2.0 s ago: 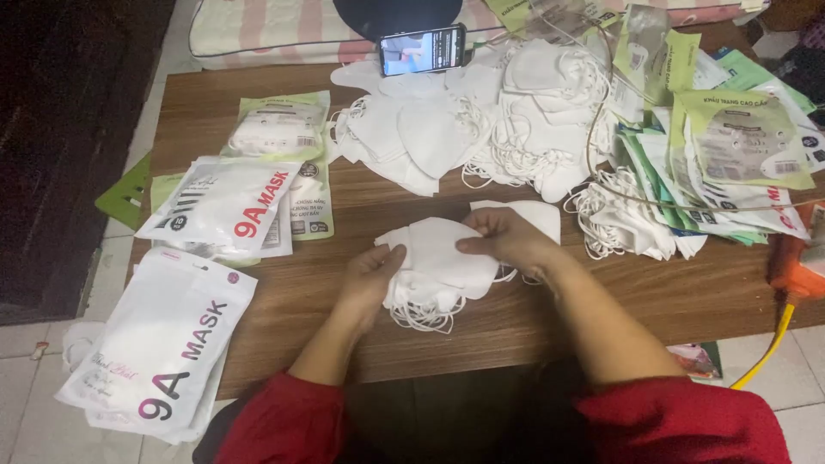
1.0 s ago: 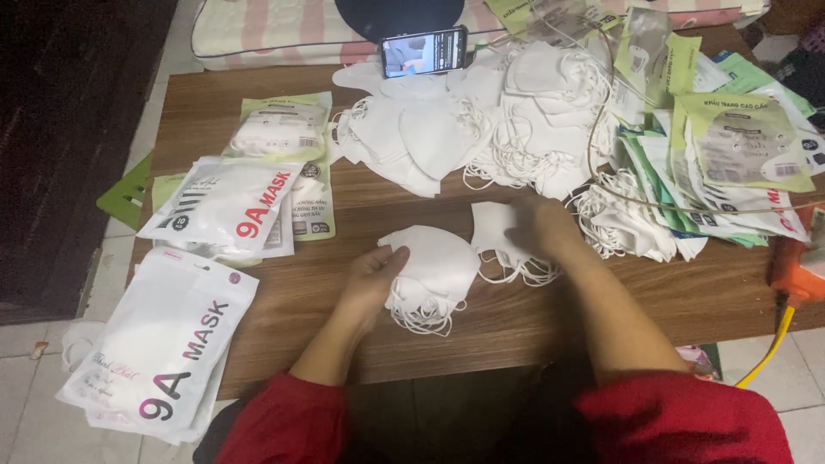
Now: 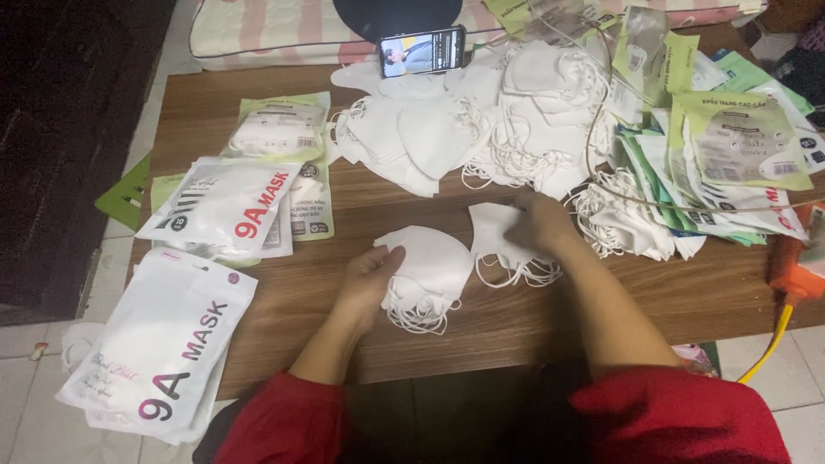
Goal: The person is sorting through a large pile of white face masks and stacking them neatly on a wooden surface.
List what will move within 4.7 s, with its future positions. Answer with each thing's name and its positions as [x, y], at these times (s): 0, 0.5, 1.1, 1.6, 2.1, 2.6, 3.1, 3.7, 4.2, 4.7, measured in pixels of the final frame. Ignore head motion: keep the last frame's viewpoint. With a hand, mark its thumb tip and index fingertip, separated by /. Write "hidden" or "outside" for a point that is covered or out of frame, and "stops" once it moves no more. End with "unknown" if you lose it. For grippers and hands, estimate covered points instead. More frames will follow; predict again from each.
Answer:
white face mask: [503, 232] [487, 226] [440, 258] [433, 259] hidden hidden hidden hidden hidden hidden
white face mask: hidden hidden [521, 226] [521, 226] [521, 226] [515, 228] [511, 221] [440, 256] hidden hidden
white face mask: hidden hidden hidden hidden hidden hidden hidden [529, 224] [529, 224] [512, 233]
right hand: [508, 236]/[511, 215] [499, 213]/[499, 205] [446, 252]/[450, 246] [442, 256]/[445, 250] [522, 224]/[523, 206] [528, 234]/[532, 204] [529, 221]/[529, 208] [463, 245]/[467, 237] [468, 235]/[466, 224] [523, 233]/[529, 208]

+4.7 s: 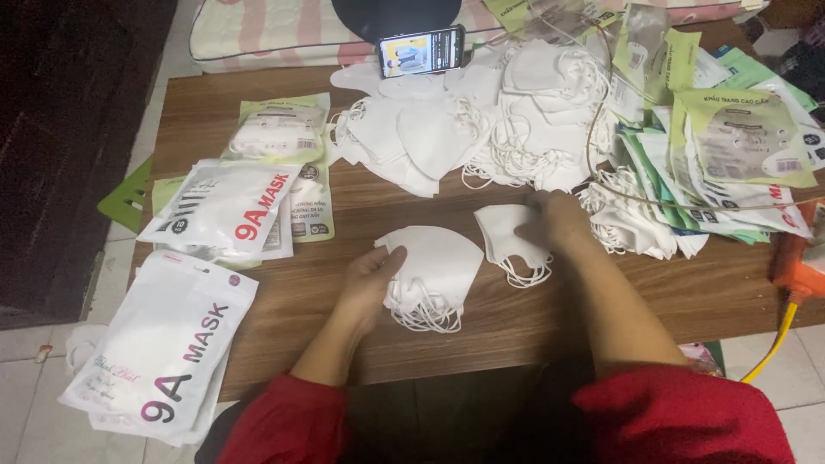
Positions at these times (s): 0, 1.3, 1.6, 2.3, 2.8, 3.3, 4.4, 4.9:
white face mask: [512, 233] [434, 259] [432, 262] hidden hidden hidden hidden hidden
white face mask: hidden [527, 226] [527, 226] [512, 234] [512, 212] [444, 260] hidden hidden
white face mask: hidden hidden hidden hidden hidden [527, 223] [527, 223] [510, 236]
right hand: [523, 233]/[529, 208] [446, 254]/[451, 244] [449, 253]/[450, 240] [524, 235]/[529, 214] [533, 196]/[537, 187] [459, 245]/[464, 233] [458, 242]/[462, 237] [522, 235]/[532, 211]

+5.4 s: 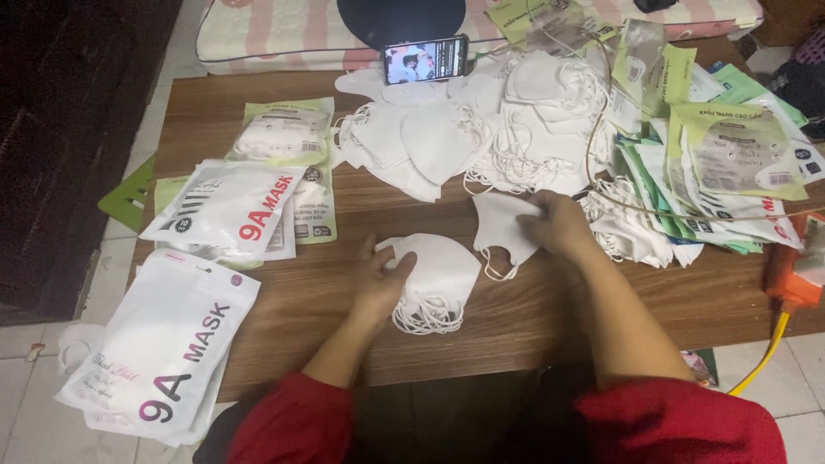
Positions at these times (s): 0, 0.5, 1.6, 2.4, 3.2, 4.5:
stack of white face masks: [432, 277] [427, 274] [373, 240] [400, 265] [411, 274] [425, 281]
white face mask: [507, 227] [463, 249] hidden hidden hidden hidden
small stack of white face masks: hidden hidden [414, 290] [498, 256] [512, 260] [512, 260]
left hand: [418, 256]/[407, 254] [406, 248]/[405, 242] [347, 233]/[332, 208] [382, 251]/[378, 238] [406, 256]/[399, 250] [403, 258]/[403, 263]
right hand: [523, 225]/[525, 211] [476, 238]/[479, 234] [408, 282]/[409, 262] [499, 251]/[503, 212] [502, 239]/[501, 227] [501, 246]/[506, 211]

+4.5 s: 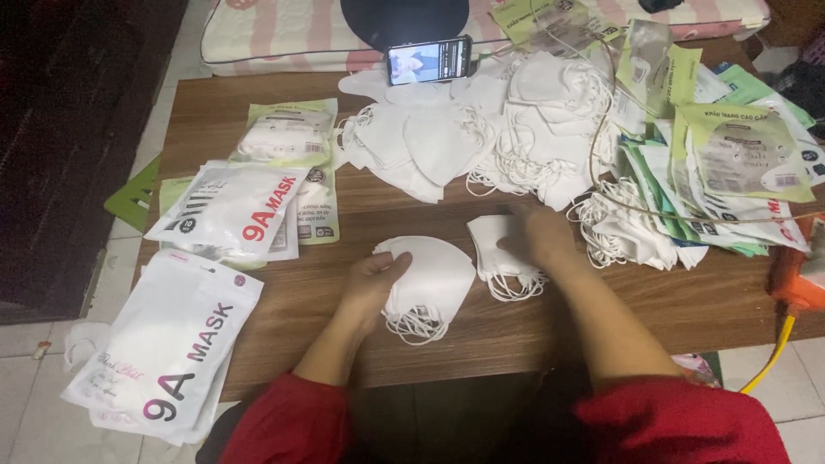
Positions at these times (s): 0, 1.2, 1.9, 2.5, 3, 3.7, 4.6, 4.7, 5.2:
white face mask: hidden [521, 238] [521, 238] [503, 248] [505, 241] [448, 272] hidden hidden hidden
left hand: [405, 257]/[405, 262] [412, 254]/[412, 262] [417, 262]/[414, 264] [406, 257]/[404, 260] [403, 255]/[399, 258] [422, 260]/[423, 263] [410, 257]/[411, 259] stops
right hand: [503, 244]/[509, 210] [450, 258]/[454, 252] [445, 260]/[448, 254] [502, 246]/[508, 222] [510, 234]/[508, 217] [453, 268]/[457, 260] [509, 248]/[514, 226] [508, 247]/[514, 226] [516, 233]/[512, 218]

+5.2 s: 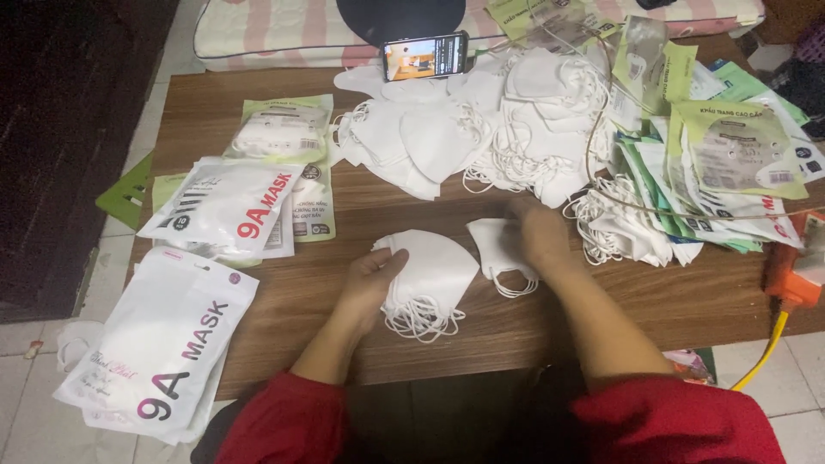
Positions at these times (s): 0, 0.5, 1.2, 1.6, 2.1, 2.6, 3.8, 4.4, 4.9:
white face mask: [500, 245] [495, 244] [453, 268] [445, 265] hidden hidden hidden hidden hidden
white face mask: hidden hidden [518, 236] [518, 236] [518, 236] [504, 244] [514, 231] [453, 265] [444, 268]
right hand: [513, 231]/[509, 215] [500, 222]/[499, 210] [458, 246]/[460, 239] [455, 249]/[456, 242] [489, 228]/[489, 222] [506, 239]/[510, 218] [521, 221]/[521, 209] [457, 251]/[461, 243] [445, 259]/[451, 253]

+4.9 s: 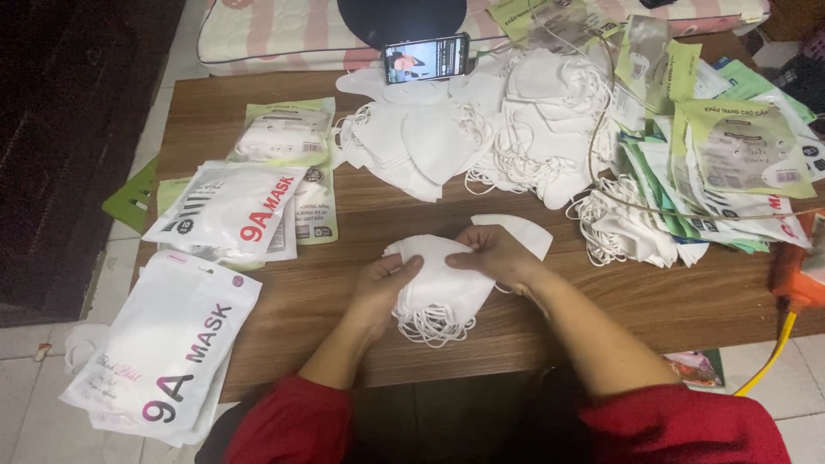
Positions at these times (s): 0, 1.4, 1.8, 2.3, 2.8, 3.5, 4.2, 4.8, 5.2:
stack of white face masks: [440, 281] [427, 283] [425, 281] [439, 280] [432, 275] [351, 234] [394, 265] [411, 260] [436, 249]
white face mask: [523, 235] [508, 231] [471, 260] [447, 270] hidden hidden hidden hidden hidden
small stack of white face masks: hidden hidden hidden hidden hidden [416, 289] [515, 257] [517, 267] [526, 239]
left hand: [416, 261]/[416, 261] [411, 253]/[386, 245] [408, 256]/[409, 248] [416, 260]/[418, 247] [408, 258]/[405, 240] [334, 236]/[330, 212] [384, 250]/[381, 240] [415, 246]/[408, 236] [433, 236]/[431, 227]
right hand: [447, 262]/[453, 256] [521, 227]/[517, 207] [478, 246]/[478, 240] [452, 261]/[456, 255] [444, 263]/[448, 232] [403, 301]/[406, 298] [509, 250]/[500, 214] [512, 259]/[508, 219] [538, 219]/[536, 201]

